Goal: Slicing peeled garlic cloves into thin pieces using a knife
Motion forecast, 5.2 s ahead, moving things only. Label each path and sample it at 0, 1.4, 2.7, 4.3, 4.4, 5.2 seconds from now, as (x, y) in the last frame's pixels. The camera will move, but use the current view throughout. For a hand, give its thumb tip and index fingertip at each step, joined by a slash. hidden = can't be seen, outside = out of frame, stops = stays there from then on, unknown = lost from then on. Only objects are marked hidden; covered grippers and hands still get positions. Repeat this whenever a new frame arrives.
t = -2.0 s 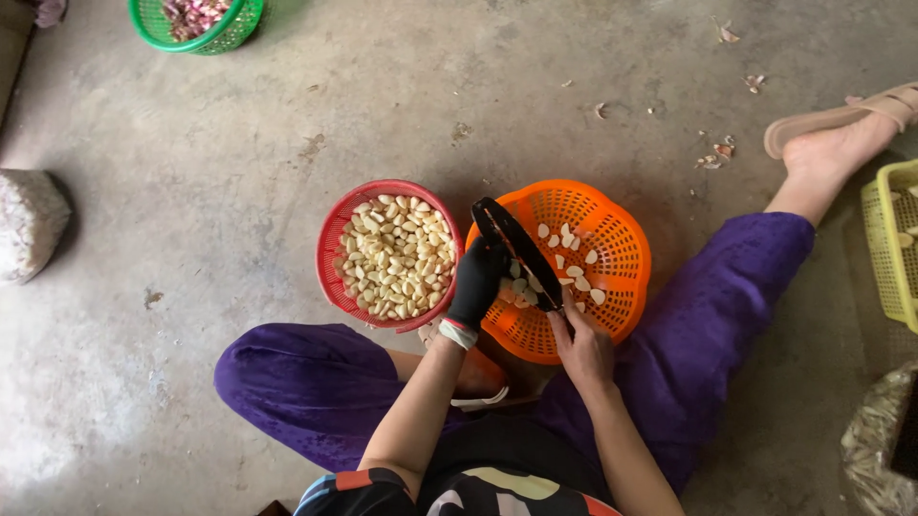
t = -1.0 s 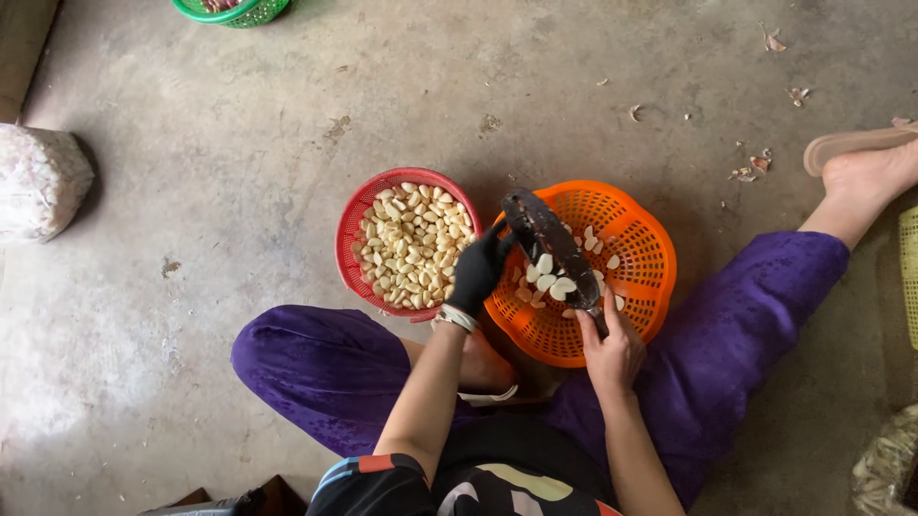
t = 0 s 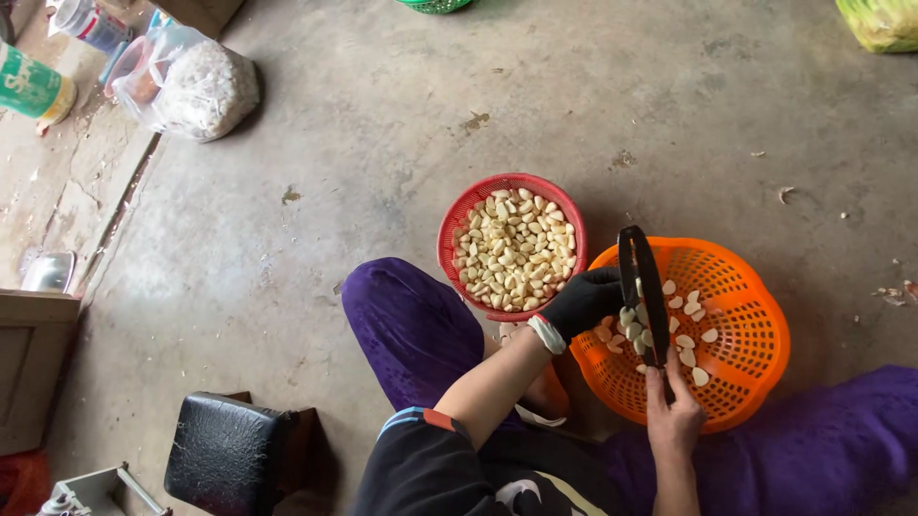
black slicing knife: (644, 291) (640, 297) (608, 289) (630, 289) (631, 293) (627, 300)
left hand: (619, 288)/(630, 284) (644, 282)/(635, 279) (596, 277)/(593, 275) (620, 274)/(614, 274) (614, 288)/(608, 280) (608, 288)/(606, 270)
right hand: (648, 372)/(670, 353) (648, 371)/(667, 352) (628, 366)/(643, 343) (643, 369)/(660, 347) (643, 372)/(659, 350) (637, 375)/(656, 354)

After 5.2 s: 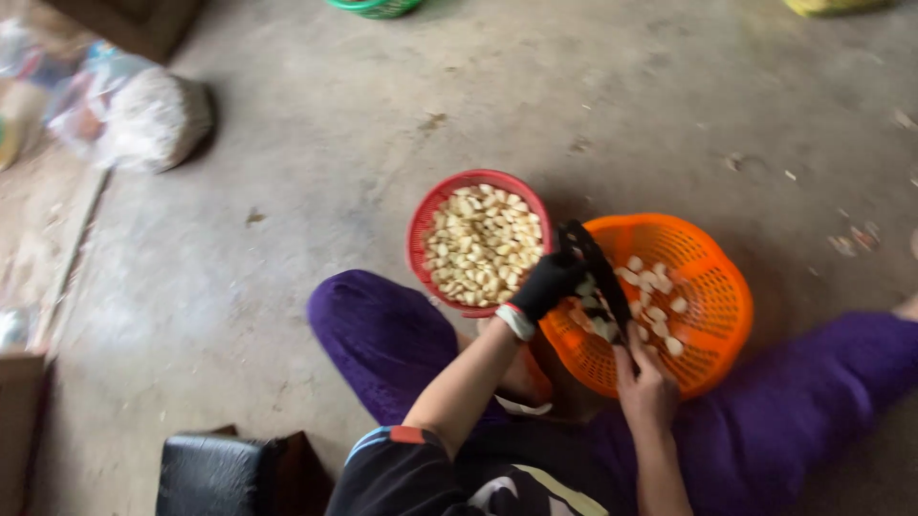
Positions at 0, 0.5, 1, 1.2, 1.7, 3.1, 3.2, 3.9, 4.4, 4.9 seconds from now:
black slicing knife: (600, 278) (602, 274) (604, 274) (607, 273) (621, 268) (600, 268) (601, 269) (601, 273) (600, 272) (626, 270)
left hand: (582, 269)/(578, 251) (573, 255)/(573, 266) (610, 314)/(610, 302) (578, 282)/(580, 272) (517, 241)/(516, 232) (580, 286)/(579, 271) (583, 283)/(585, 261) (596, 262)/(585, 267) (620, 312)/(614, 315) (517, 237)/(514, 239)
right hand: (617, 351)/(633, 328) (620, 346)/(635, 322) (628, 342)/(646, 329) (631, 345)/(647, 334) (634, 344)/(645, 332) (621, 341)/(638, 321) (621, 342)/(638, 321) (623, 343)/(642, 320) (632, 344)/(649, 330) (639, 345)/(655, 332)

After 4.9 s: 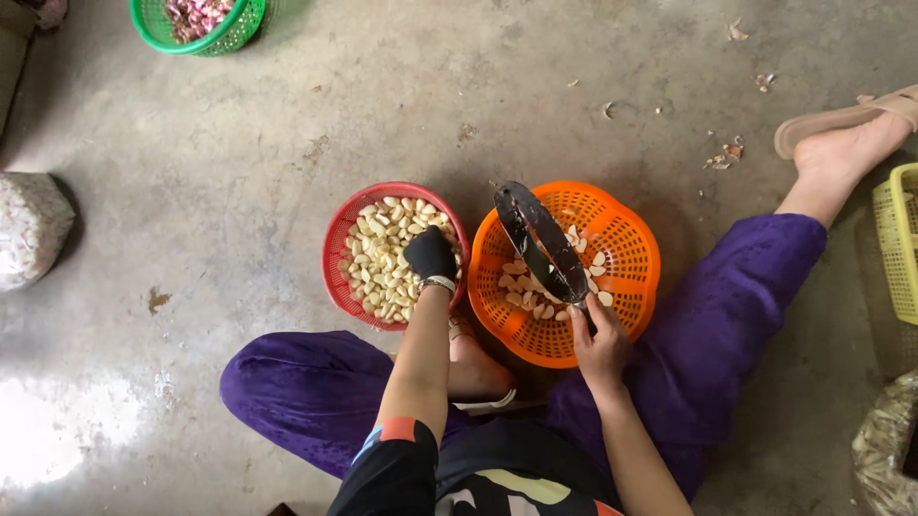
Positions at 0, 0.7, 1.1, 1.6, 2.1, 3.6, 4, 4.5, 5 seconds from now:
black slicing knife: (541, 242) (510, 254) (522, 244) (524, 247) (520, 253) (515, 249) (514, 255) (511, 258) (523, 251)
left hand: (441, 238)/(439, 241) (499, 259)/(503, 252) (515, 269)/(517, 266) (520, 249)/(518, 252) (513, 249)/(511, 249) (489, 255)/(493, 256) (497, 256)/(503, 251) (492, 257)/(497, 254) (497, 271)/(502, 253)
right hand: (572, 308)/(583, 291) (543, 311)/(547, 291) (556, 310)/(561, 287) (558, 309)/(569, 284) (557, 312)/(568, 285) (548, 316)/(553, 301) (549, 317)/(551, 302) (547, 319)/(552, 303) (557, 316)/(565, 304)

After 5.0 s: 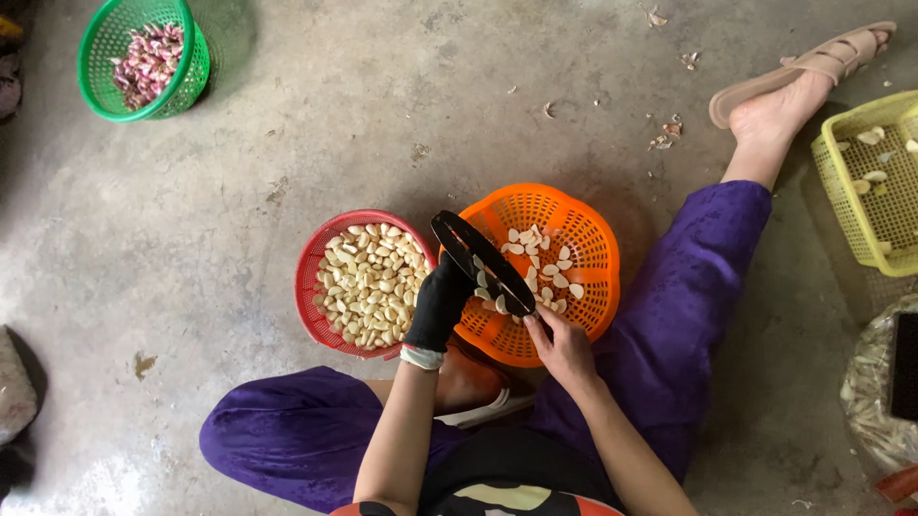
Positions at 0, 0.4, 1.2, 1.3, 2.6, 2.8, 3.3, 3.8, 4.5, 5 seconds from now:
black slicing knife: (483, 262) (481, 263) (480, 264) (483, 263) (520, 260) (521, 261) (522, 261) (501, 260) (490, 257) (497, 249)
left hand: (462, 286)/(463, 268) (468, 267)/(456, 254) (461, 255)/(460, 263) (476, 279)/(484, 282) (265, 323)/(253, 327) (310, 282)/(311, 276) (389, 282)/(389, 283) (379, 261)/(371, 258) (477, 257)/(480, 257) (492, 252)/(475, 234)
right hand: (525, 320)/(533, 307) (525, 320)/(532, 305) (522, 318)/(534, 303) (530, 312)/(541, 298) (558, 311)/(572, 301) (557, 312)/(571, 302) (559, 315)/(571, 303) (540, 314)/(547, 298) (533, 313)/(539, 290) (537, 307)/(546, 288)

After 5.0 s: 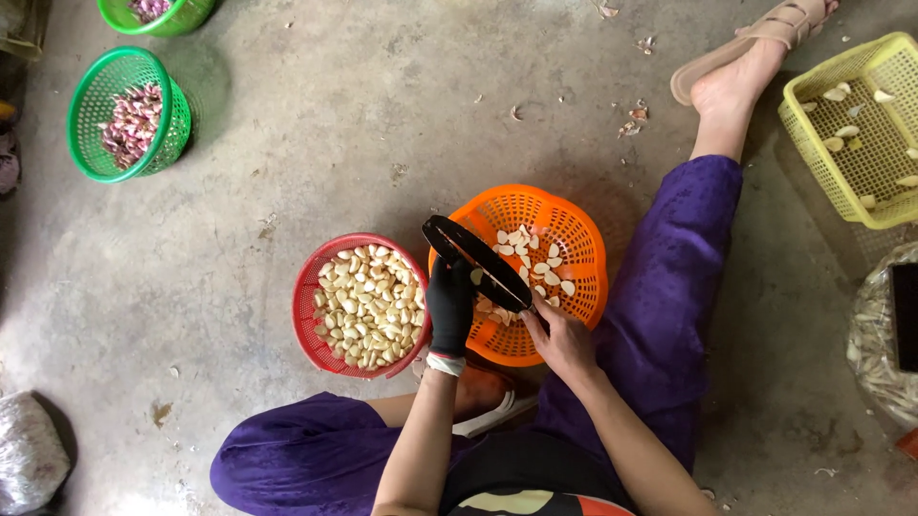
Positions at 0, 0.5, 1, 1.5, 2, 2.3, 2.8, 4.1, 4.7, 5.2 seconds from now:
black slicing knife: (478, 262) (480, 267) (504, 246) (487, 260) (464, 274) (473, 257) (481, 264) (492, 254) (450, 285) (466, 271)
peeled garlic clove: hidden hidden hidden hidden (458, 273) (477, 272) (473, 267) hidden hidden hidden
left hand: (473, 265)/(456, 250) (464, 263)/(465, 266) (405, 283)/(407, 274) (387, 297)/(384, 295) (447, 284)/(449, 278) (474, 296)/(479, 288) (457, 265)/(465, 256) (362, 297)/(367, 297) (433, 285)/(432, 284) (454, 287)/(459, 288)
right hand: (523, 314)/(532, 293) (525, 316)/(536, 293) (542, 306)/(556, 285) (525, 314)/(538, 293) (513, 322)/(521, 300) (519, 314)/(526, 291) (523, 315)/(533, 294) (531, 311)/(542, 291) (499, 330)/(500, 320) (511, 323)/(515, 306)

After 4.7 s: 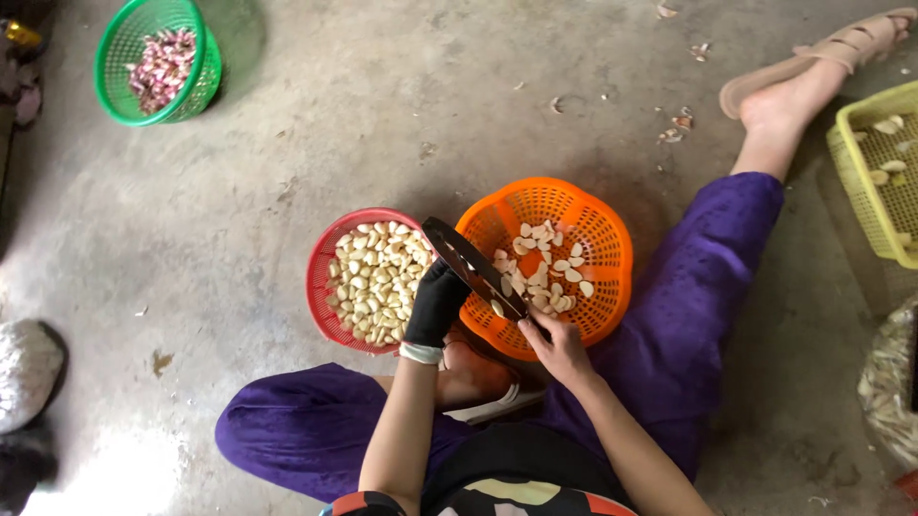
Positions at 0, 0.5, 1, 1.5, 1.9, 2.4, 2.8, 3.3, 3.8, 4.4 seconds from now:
black slicing knife: (475, 268) (494, 256) (495, 258) (498, 259) (494, 262) (501, 257) (505, 259) (514, 255) (475, 270) (483, 274)
left hand: (460, 266)/(460, 264) (480, 270)/(484, 273) (480, 250)/(483, 259) (478, 258)/(481, 255) (479, 251)/(476, 253) (507, 276)/(503, 282) (469, 272)/(469, 264) (396, 270)/(389, 263) (463, 269)/(466, 269) (468, 266)/(471, 267)
right hand: (520, 319)/(520, 310) (534, 314)/(538, 298) (538, 313)/(548, 295) (539, 314)/(549, 293) (538, 317)/(547, 293) (547, 311)/(560, 290) (549, 316)/(559, 299) (551, 315)/(562, 299) (518, 322)/(522, 303) (530, 326)/(534, 311)

